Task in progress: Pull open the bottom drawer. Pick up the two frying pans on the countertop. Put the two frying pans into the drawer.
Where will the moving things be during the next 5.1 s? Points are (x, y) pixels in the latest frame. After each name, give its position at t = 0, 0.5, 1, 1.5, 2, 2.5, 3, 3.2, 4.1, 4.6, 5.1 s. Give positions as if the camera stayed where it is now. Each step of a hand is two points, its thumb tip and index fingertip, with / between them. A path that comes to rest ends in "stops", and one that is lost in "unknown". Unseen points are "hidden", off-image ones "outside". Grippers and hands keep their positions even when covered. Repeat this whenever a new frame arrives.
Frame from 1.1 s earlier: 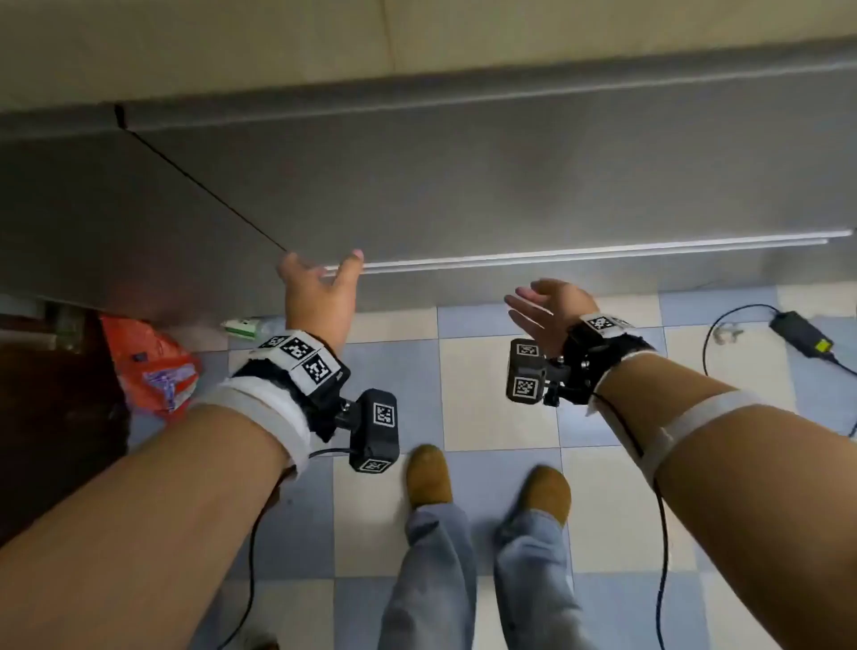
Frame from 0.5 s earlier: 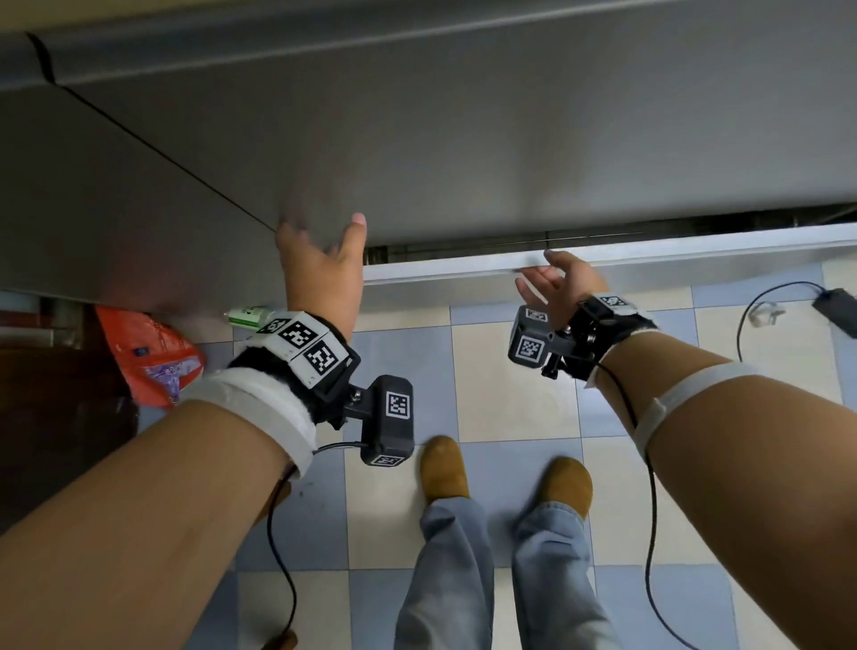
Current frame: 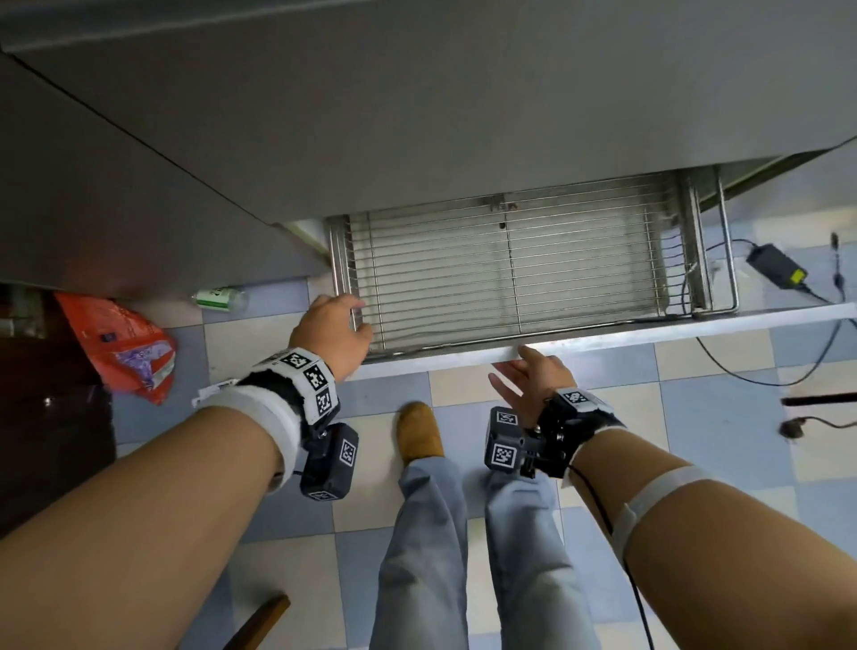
large steel wok with black handle: hidden hidden hidden hidden hidden hidden hidden hidden outside (725, 308) (594, 240)
left hand: (368, 324)/(364, 304) (401, 317)/(404, 303) unknown
right hand: (515, 347)/(513, 355) (527, 360)/(516, 363) unknown

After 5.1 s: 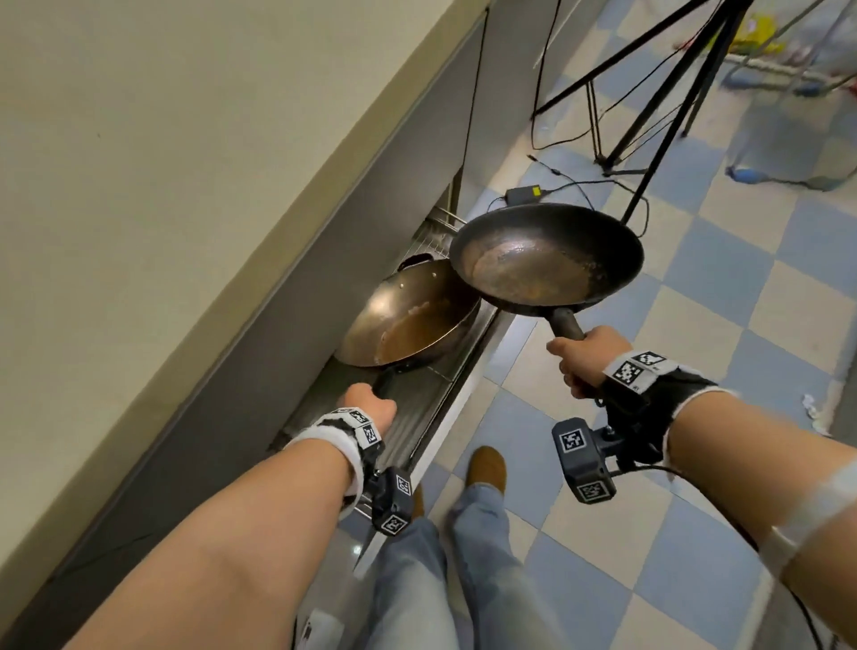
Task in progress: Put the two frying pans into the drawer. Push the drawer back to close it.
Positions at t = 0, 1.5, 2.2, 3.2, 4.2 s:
grey drawer with wire rack: (415, 395) (415, 395) (415, 395) (409, 338) (371, 314)
black frying pan with wooden handle: (546, 259) (410, 313) (415, 311) (395, 302) hidden
left hand: (388, 406)/(382, 409) (347, 409)/(346, 392) (412, 406)/(420, 413) (398, 377)/(397, 395) (361, 365)/(315, 391)
right hand: (553, 346)/(560, 364) (386, 398)/(395, 398) (508, 345)/(510, 331) (448, 298)/(477, 284) (413, 287)/(409, 251)

